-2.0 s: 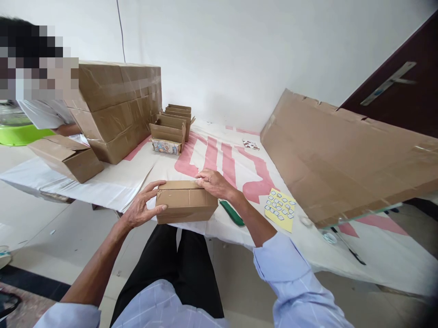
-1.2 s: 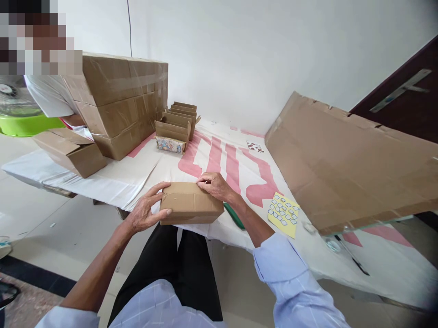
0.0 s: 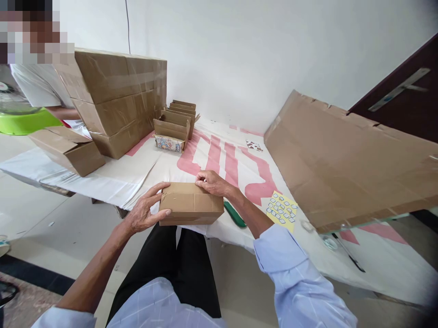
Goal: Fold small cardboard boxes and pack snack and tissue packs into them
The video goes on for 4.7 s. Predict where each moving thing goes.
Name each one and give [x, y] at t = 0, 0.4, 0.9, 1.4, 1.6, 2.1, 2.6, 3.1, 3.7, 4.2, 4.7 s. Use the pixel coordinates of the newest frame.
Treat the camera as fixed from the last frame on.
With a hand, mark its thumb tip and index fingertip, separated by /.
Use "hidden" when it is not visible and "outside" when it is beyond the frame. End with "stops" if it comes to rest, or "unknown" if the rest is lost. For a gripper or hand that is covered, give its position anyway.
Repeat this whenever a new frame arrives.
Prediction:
left hand: [169, 209]/[170, 201] [169, 209]/[170, 202] [169, 209]/[170, 201] [170, 209]/[171, 201] [169, 208]/[170, 201] [169, 209]/[169, 201] [169, 209]/[170, 201] [170, 208]/[171, 200] [170, 209]/[171, 201] [170, 209]/[169, 203] [165, 221]/[167, 209]
right hand: [199, 183]/[200, 186] [197, 180]/[201, 184] [199, 184]/[198, 189] [199, 183]/[199, 187] [199, 182]/[201, 186] [200, 180]/[203, 183] [201, 184]/[197, 190] [200, 183]/[201, 187] [199, 182]/[201, 186] [203, 185]/[198, 189] [213, 204]/[211, 202]

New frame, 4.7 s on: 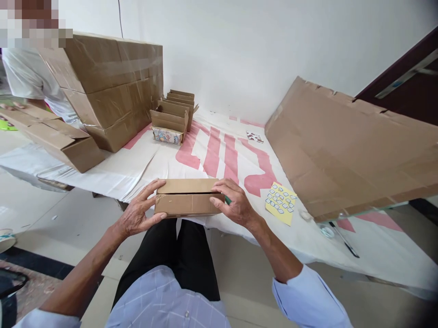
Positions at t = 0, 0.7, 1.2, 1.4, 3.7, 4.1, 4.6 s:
small brown cardboard box: [189, 198] [188, 204] [186, 200] [187, 198] [181, 194] [190, 163] [208, 161]
purple tissue pack: hidden [188, 198] [188, 198] [188, 198] hidden [233, 179] [218, 192]
left hand: [164, 213]/[166, 202] [152, 213]/[168, 183] [172, 196]/[170, 182] [169, 189]/[171, 174] [166, 213]/[159, 173] [178, 179]/[174, 150] [187, 190]/[192, 159]
right hand: [212, 196]/[211, 194] [210, 217]/[202, 217] [196, 211]/[196, 208] [204, 204]/[209, 200] unknown

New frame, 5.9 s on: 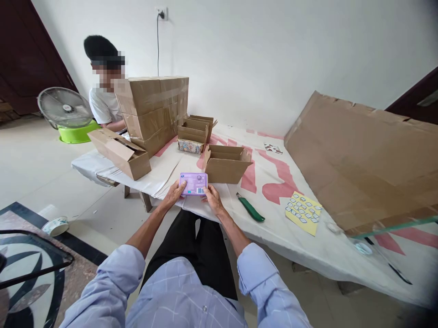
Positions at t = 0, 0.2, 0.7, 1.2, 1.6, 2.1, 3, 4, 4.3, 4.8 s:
small brown cardboard box: [226, 165] [226, 165] [226, 165] [226, 165] [226, 165] [226, 165] [227, 169] [204, 160] [216, 168] [201, 149]
purple tissue pack: [193, 184] [193, 185] [193, 176] [194, 160] [197, 175] [190, 200] [182, 194] [181, 198] [187, 195] [184, 192]
left hand: [187, 181]/[188, 181] [187, 181]/[188, 183] [184, 171]/[187, 173] [180, 154]/[187, 157] [190, 185]/[192, 168] [182, 209]/[189, 184] [176, 209]/[182, 182] [179, 207]/[178, 187] [181, 208]/[184, 184] [179, 205]/[182, 181]
right hand: [202, 186]/[202, 187] [201, 188]/[202, 189] [201, 179]/[202, 180] [207, 165]/[206, 164] [203, 188]/[208, 173] [197, 204]/[196, 192] [248, 167]/[251, 171] [190, 167]/[188, 171] [229, 171]/[226, 172] [214, 152]/[211, 153]

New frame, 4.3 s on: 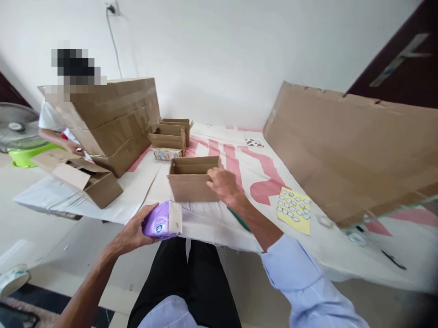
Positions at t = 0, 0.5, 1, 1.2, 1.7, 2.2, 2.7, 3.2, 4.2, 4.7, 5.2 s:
small brown cardboard box: [194, 179] [179, 158] [170, 156] [170, 135] stops
purple tissue pack: [162, 220] [157, 218] [157, 181] [161, 168] [164, 172] [166, 166] [170, 153] stops
small brown cardboard box: [91, 183] [91, 183] [91, 183] [91, 183] [91, 183] [91, 183] [91, 183] [91, 183] [92, 182] [88, 184] [116, 189]
left hand: [158, 236]/[160, 204] [155, 234]/[156, 201] [151, 193]/[150, 169] [155, 176]/[157, 158] [162, 181]/[156, 177] [171, 173]/[168, 177] [174, 159]/[172, 162] [184, 165]/[181, 159] [94, 192]/[93, 181] [72, 174]/[65, 172] unknown
right hand: [209, 180]/[206, 181] [190, 159]/[188, 161] [183, 157]/[181, 150] [195, 172]/[191, 166] [243, 218]/[243, 213] [242, 221]/[242, 216] [244, 221]/[243, 216] [243, 219]/[243, 214] [248, 218]/[250, 214] [250, 218]/[253, 212] [251, 218]/[253, 212]

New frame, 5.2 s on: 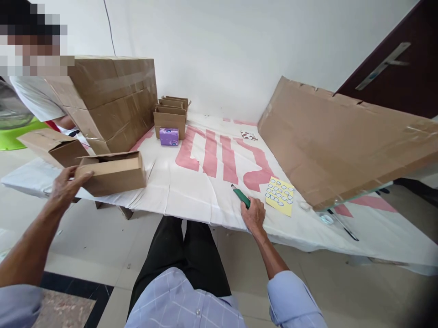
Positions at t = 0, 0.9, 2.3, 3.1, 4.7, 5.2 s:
small brown cardboard box: [117, 172] [175, 183] [179, 185] [180, 186] hidden [177, 187]
right hand: [244, 203]/[246, 198] [244, 202]/[246, 198] [184, 166]/[186, 172] [200, 153]/[200, 158] [302, 209]/[299, 210] unknown

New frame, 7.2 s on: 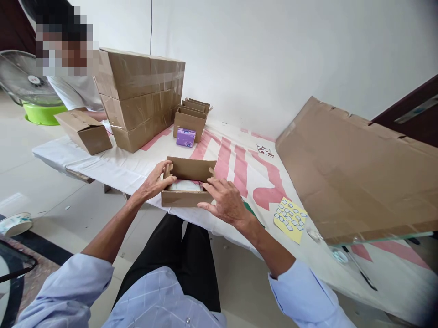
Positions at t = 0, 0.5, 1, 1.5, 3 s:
small brown cardboard box: [188, 184] [189, 183] [185, 183] [188, 182] [217, 170]
white and teal wet wipes pack: [186, 186] [186, 186] [184, 187] [190, 181] [202, 228]
left hand: [175, 178]/[173, 164] [174, 184]/[168, 160] [172, 201]/[170, 164] [173, 200]/[170, 163] [189, 244]/[198, 202]
right hand: [199, 201]/[203, 188] [193, 188]/[196, 184] [194, 194]/[186, 186] [193, 190]/[189, 177] [208, 231]/[207, 210]

